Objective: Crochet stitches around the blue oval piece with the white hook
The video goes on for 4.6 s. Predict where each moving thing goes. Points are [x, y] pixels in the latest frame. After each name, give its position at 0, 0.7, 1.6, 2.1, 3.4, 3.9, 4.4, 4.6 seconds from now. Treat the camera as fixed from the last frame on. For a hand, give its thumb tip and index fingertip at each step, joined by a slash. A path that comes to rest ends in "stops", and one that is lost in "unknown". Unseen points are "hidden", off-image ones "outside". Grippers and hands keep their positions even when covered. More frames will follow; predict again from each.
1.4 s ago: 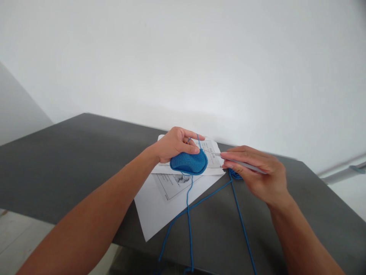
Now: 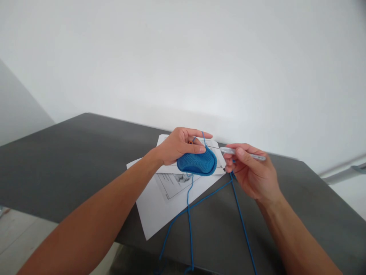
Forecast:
blue oval crochet piece: [198, 162] [206, 159] [203, 160] [202, 159] [202, 159] [198, 158] [195, 154] [195, 156]
white crochet hook: [238, 154] [234, 155] [238, 157] [240, 158] [228, 162] [223, 164] [214, 156] [212, 156]
left hand: [210, 153]/[213, 139] [212, 148]/[211, 133] [206, 150]/[206, 132] [205, 148]/[205, 131] [212, 147]/[207, 134] [210, 146]/[209, 133] [201, 146]/[202, 134] [200, 147]/[204, 139]
right hand: [235, 150]/[229, 147] [224, 150]/[223, 144] [226, 156]/[224, 150] [227, 156]/[225, 151] [217, 156]/[214, 150] [215, 163]/[210, 151] [218, 165]/[206, 157] [218, 166]/[207, 160]

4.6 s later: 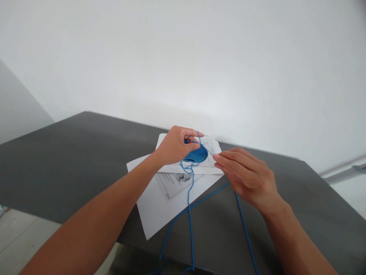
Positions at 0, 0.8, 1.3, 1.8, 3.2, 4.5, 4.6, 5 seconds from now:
blue oval crochet piece: [196, 155] [204, 159] [204, 159] [203, 157] [191, 160] [186, 167] [187, 166] [200, 162]
white crochet hook: [214, 155] [227, 157] [223, 159] [220, 164] [234, 164] [235, 162] [233, 161] [224, 157]
left hand: [201, 146]/[205, 138] [208, 148]/[208, 135] [209, 147]/[202, 122] [209, 144]/[196, 117] [203, 148]/[198, 127] [200, 159]/[204, 138] [201, 157]/[203, 137] [207, 150]/[204, 133]
right hand: [220, 166]/[208, 160] [217, 151]/[216, 148] [214, 154]/[213, 149] [211, 158]/[210, 151] [222, 164]/[216, 155] [226, 160]/[221, 156] [225, 158]/[220, 155] [219, 152]/[215, 149]

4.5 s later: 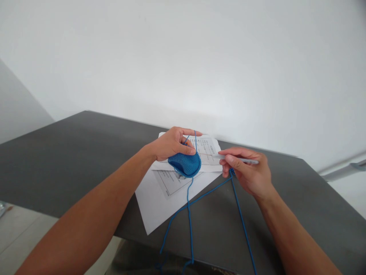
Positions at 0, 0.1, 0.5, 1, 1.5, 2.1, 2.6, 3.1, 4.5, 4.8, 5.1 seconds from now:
blue oval crochet piece: [185, 164] [186, 163] [200, 159] [204, 159] [209, 160] [206, 160] [207, 158] [207, 156] [206, 161] stops
white crochet hook: [233, 159] [231, 157] [223, 154] [222, 152] [228, 153] [226, 153] [229, 154] [228, 154] [221, 158] [224, 157] [224, 156]
left hand: [199, 156]/[203, 136] [200, 154]/[202, 135] [206, 147]/[203, 131] [212, 149]/[206, 136] [216, 161]/[210, 143] [208, 159]/[205, 139] [211, 160]/[209, 147] [205, 153]/[204, 145] [215, 159]/[203, 152] [215, 147]/[213, 148] [214, 140]/[211, 149]
right hand: [224, 156]/[220, 153] [224, 155]/[219, 152] [217, 149]/[213, 146] [215, 150]/[216, 146] [219, 149]/[221, 145] [216, 151]/[218, 147] [217, 152]/[220, 147] [217, 152]/[219, 146] [214, 156]/[211, 148] [216, 154]/[214, 147] [216, 154]/[214, 147]

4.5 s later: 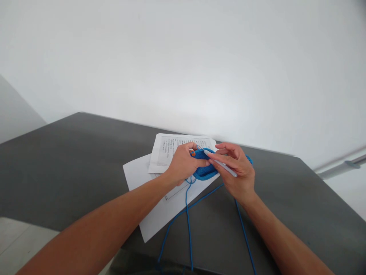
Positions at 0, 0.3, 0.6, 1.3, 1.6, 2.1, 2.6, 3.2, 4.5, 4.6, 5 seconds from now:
white crochet hook: [220, 163] [223, 162] [223, 161] [220, 159] [222, 159] [224, 161] [228, 166] [232, 164] [232, 159] [234, 159] [239, 158]
left hand: [214, 164]/[201, 156] [214, 152]/[211, 152] [213, 145]/[209, 153] [209, 140]/[212, 146] [211, 139]/[213, 148] [213, 142]/[215, 147] [216, 152]/[216, 154] [213, 153]/[211, 146] [211, 158]/[193, 130] [210, 159]/[193, 130] [208, 161]/[198, 133]
right hand: [213, 160]/[209, 153] [214, 158]/[212, 152] [214, 158]/[212, 152] [209, 157]/[211, 153] [211, 153]/[212, 155] [214, 153]/[215, 154] [216, 158]/[213, 150] [223, 154]/[217, 151] [228, 152]/[223, 154] [230, 152]/[224, 154] [231, 150]/[230, 156]

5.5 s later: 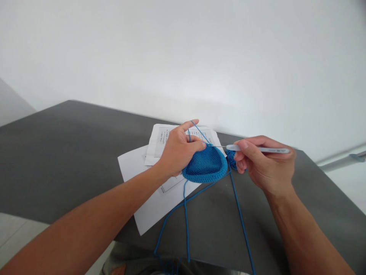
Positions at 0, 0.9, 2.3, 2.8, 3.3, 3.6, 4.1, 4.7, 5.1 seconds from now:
blue oval crochet piece: [205, 164] [209, 160] [202, 157] [202, 153] [200, 150] [199, 153] [197, 152] [194, 152] [193, 155]
white crochet hook: [254, 149] [250, 152] [228, 159] [227, 162] [229, 161] [225, 163] [233, 162] [217, 150] [213, 150]
left hand: [208, 146]/[200, 121] [205, 140]/[196, 113] [211, 138]/[198, 114] [221, 133]/[200, 113] [216, 132]/[194, 112] [216, 134]/[203, 116] [212, 136]/[195, 112] [206, 138]/[190, 111] [204, 141]/[194, 112]
right hand: [237, 140]/[238, 145] [231, 144]/[232, 143] [214, 148]/[213, 142] [213, 157]/[217, 139] [215, 156]/[213, 144] [213, 157]/[213, 145] [217, 159]/[215, 145] [223, 161]/[210, 149] [223, 163]/[207, 156]

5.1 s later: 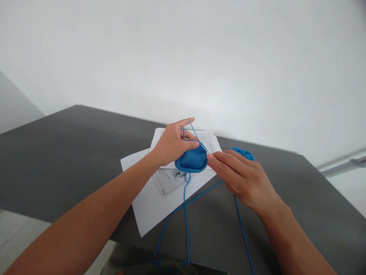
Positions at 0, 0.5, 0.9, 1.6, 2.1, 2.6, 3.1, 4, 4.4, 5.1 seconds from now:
blue oval crochet piece: [192, 159] [189, 159] [190, 160] [197, 160] [195, 158] [191, 161] [186, 164] [181, 168] [181, 169] [187, 162]
white crochet hook: [209, 155] [232, 165] [239, 158] [219, 167] [227, 164] [237, 164] [238, 165] [238, 169] [241, 163] [230, 155]
left hand: [202, 147]/[193, 119] [202, 150]/[199, 121] [204, 150]/[202, 122] [211, 145]/[201, 123] [209, 145]/[203, 123] [205, 148]/[202, 129] [202, 154]/[201, 135] [198, 159]/[202, 144] [198, 159]/[203, 146] [201, 150]/[203, 135]
right hand: [219, 167]/[204, 161] [217, 164]/[212, 157] [225, 152]/[223, 150] [210, 157]/[204, 147] [212, 163]/[215, 147] [219, 162]/[218, 151] [221, 166]/[217, 156] [220, 170]/[215, 161] [225, 163]/[222, 156] [230, 146]/[219, 147]

